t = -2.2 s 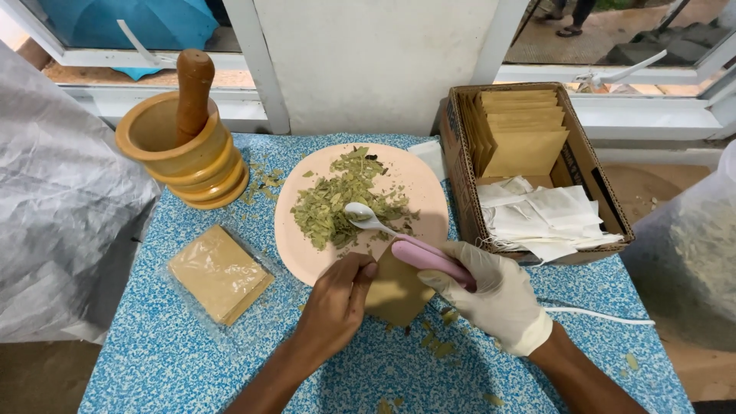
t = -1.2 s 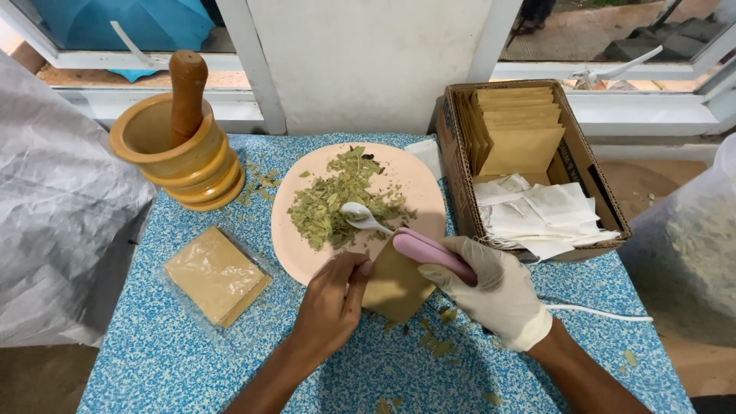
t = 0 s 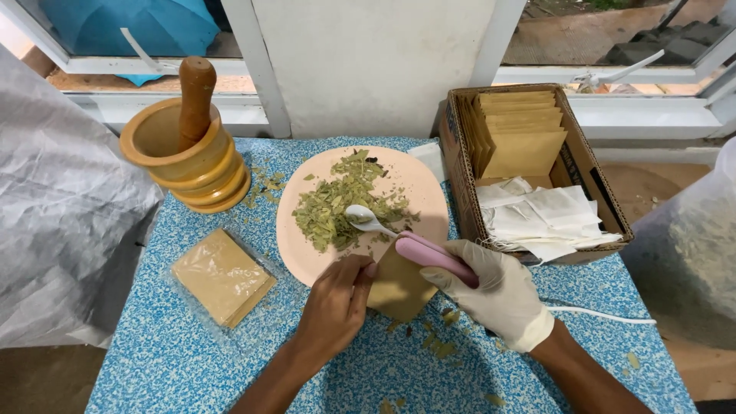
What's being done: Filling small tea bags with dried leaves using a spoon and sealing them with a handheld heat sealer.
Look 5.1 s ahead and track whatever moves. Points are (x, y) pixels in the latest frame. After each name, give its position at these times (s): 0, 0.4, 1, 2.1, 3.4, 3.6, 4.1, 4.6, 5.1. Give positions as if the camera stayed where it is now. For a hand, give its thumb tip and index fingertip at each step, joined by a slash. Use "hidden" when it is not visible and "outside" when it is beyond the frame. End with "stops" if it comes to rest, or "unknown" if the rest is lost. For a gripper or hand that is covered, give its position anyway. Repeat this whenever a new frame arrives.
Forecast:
pink handheld heat sealer: (440, 260) (440, 260) (439, 261) (438, 262) (575, 313) (574, 314) (602, 330) stops
brown paper sachet: (401, 287) (402, 287) (402, 286) (400, 294) (386, 275) (388, 275) (483, 202) (533, 142) (547, 145)
left hand: (371, 272)/(373, 274) (375, 273)/(372, 267) (375, 273)/(375, 268) (379, 274)/(375, 270) (358, 266)/(363, 259) (358, 264)/(366, 262) (462, 193)/(456, 198) (526, 125)/(541, 102) (524, 133)/(535, 117)
right hand: (429, 276)/(431, 248) (428, 275)/(432, 249) (427, 276)/(426, 252) (427, 276)/(431, 242) (554, 326)/(588, 284) (547, 329)/(591, 279) (517, 226)/(547, 132) (541, 131)/(549, 124) (563, 130)/(566, 128)

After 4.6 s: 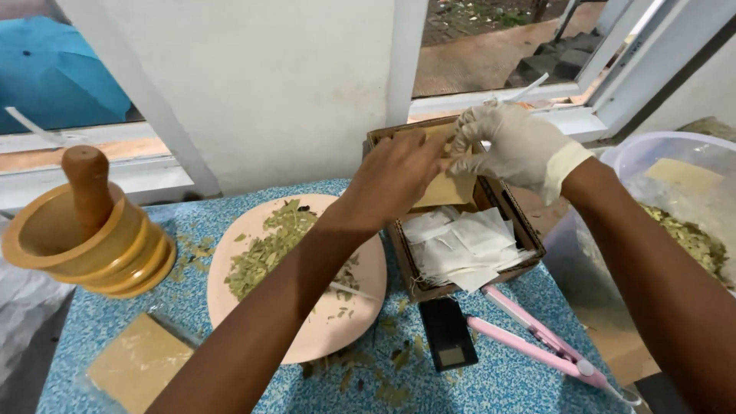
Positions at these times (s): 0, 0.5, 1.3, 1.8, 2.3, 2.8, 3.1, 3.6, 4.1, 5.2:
brown paper sachet: (446, 178) (463, 175) (451, 178) (458, 171) (464, 173) (463, 172) (462, 168) (458, 174) (432, 202) (432, 202)
white empty tea bag: hidden hidden hidden hidden hidden hidden hidden (447, 215) (447, 189) (337, 336)
left hand: (437, 164)/(445, 142) (440, 167)/(448, 151) (435, 172)/(437, 168) (439, 175)/(436, 175) (438, 172)/(436, 177) (440, 180)/(436, 174) (442, 179)/(440, 168) (435, 183)/(435, 177) (436, 190)/(432, 165) (334, 321)/(333, 310)
right hand: (452, 168)/(458, 160) (472, 163)/(475, 160) (464, 177)/(461, 166) (448, 210)/(436, 209) (439, 216)/(433, 215) (433, 214)/(436, 211) (437, 217)/(444, 213) (453, 211)/(452, 206) (445, 169)/(439, 177) (349, 320)/(340, 314)

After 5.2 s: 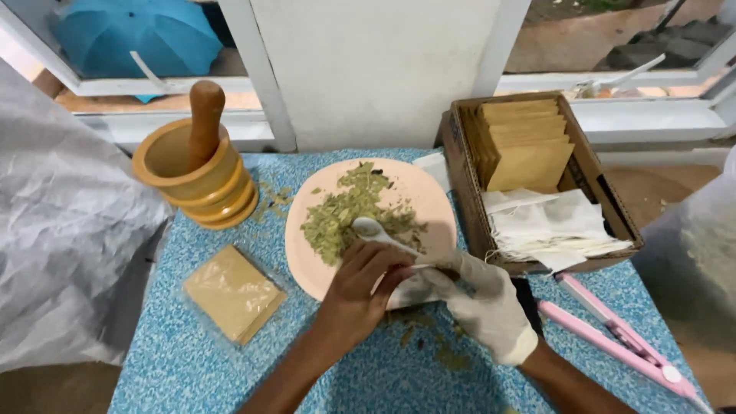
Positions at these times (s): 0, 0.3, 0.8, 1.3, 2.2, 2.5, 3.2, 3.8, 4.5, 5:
white empty tea bag: (412, 287) (405, 290) (415, 296) (414, 298) (415, 305) (423, 309) (426, 305) (426, 307) (429, 308) (423, 299)
left hand: (410, 273)/(410, 263) (410, 292)/(403, 273) (403, 289)/(403, 279) (405, 294)/(409, 281) (412, 306)/(421, 299) (423, 315)/(423, 309) (421, 314)/(428, 306) (421, 304)/(422, 307) (419, 315)/(429, 301) (414, 293)/(411, 276)
right hand: (426, 274)/(416, 268) (427, 297)/(419, 281) (435, 295)/(426, 275) (429, 295)/(430, 291) (428, 297)/(418, 299) (431, 293)/(427, 300) (429, 292)/(423, 297) (429, 291)/(423, 293) (430, 288)/(429, 291) (431, 287)/(428, 288)

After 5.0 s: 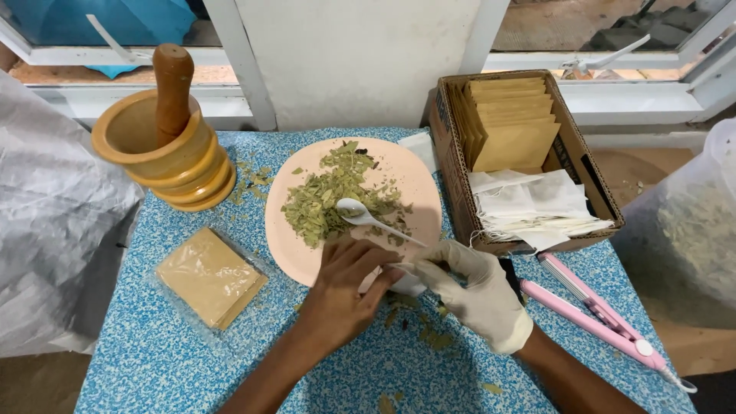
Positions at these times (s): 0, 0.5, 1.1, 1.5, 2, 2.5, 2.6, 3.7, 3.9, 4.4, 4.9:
white empty tea bag: (407, 282) (397, 297) (405, 327) (402, 306) (406, 304) (405, 288) (404, 286) (420, 282) (423, 281) (417, 296) (423, 285)
left hand: (398, 276)/(395, 259) (397, 286)/(401, 276) (410, 312)/(426, 309) (410, 297)/(413, 280) (406, 290)/(412, 281) (395, 274)/(401, 264) (394, 273)/(400, 262) (395, 277)/(396, 265) (396, 278)/(396, 266) (387, 266)/(386, 259) (397, 281)/(403, 271)
right hand: (416, 270)/(412, 270) (412, 278)/(397, 268) (418, 310)/(419, 312) (417, 296)/(412, 305) (427, 290)/(410, 301) (419, 279)/(407, 274) (419, 279)/(407, 269) (423, 279)/(416, 259) (428, 276)/(425, 262) (423, 290)/(413, 264) (428, 270)/(425, 246)

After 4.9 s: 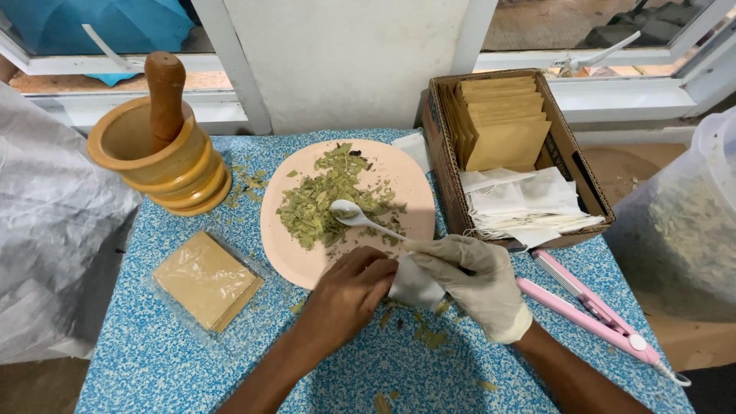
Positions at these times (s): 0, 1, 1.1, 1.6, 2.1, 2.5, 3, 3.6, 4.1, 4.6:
white empty tea bag: (415, 283) (415, 283) (414, 282) (411, 288) (414, 296) (409, 297) (411, 287) stops
left hand: (390, 280)/(396, 270) (368, 255)/(367, 244) (370, 258)/(370, 245) (398, 281)/(396, 272) (400, 293)/(397, 293) (401, 291)/(387, 275) (401, 286)/(398, 278) (404, 290)/(386, 245) (399, 287)/(398, 270) (400, 287)/(397, 277)
right hand: (419, 268)/(415, 244) (418, 271)/(413, 252) (417, 272)/(411, 252) (411, 277)/(407, 253) (406, 284)/(398, 269) (406, 281)/(399, 271) (411, 272)/(409, 263) (404, 285)/(408, 262) (409, 272)/(409, 261) (412, 266)/(411, 260)

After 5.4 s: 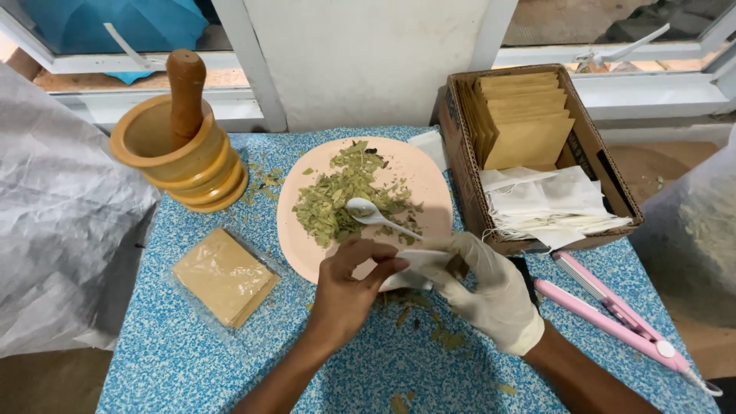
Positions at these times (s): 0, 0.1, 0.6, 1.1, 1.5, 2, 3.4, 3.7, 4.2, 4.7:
white empty tea bag: (416, 268) (416, 264) (417, 265) (418, 270) (425, 273) (424, 272) (425, 282) (429, 278) (429, 278) (427, 287)
left hand: (401, 268)/(399, 255) (401, 264)/(398, 253) (399, 263)/(397, 250) (401, 264)/(398, 251) (404, 269)/(404, 253) (407, 271)/(406, 250) (410, 276)/(411, 261) (413, 277)/(420, 274) (425, 288)/(413, 252) (414, 282)/(413, 266)
right hand: (427, 270)/(427, 258) (423, 271)/(422, 245) (425, 270)/(421, 258) (423, 272)/(416, 258) (417, 279)/(408, 263) (416, 281)/(405, 258) (430, 280)/(422, 257) (430, 279)/(425, 257) (428, 274)/(423, 254) (421, 281)/(418, 261)

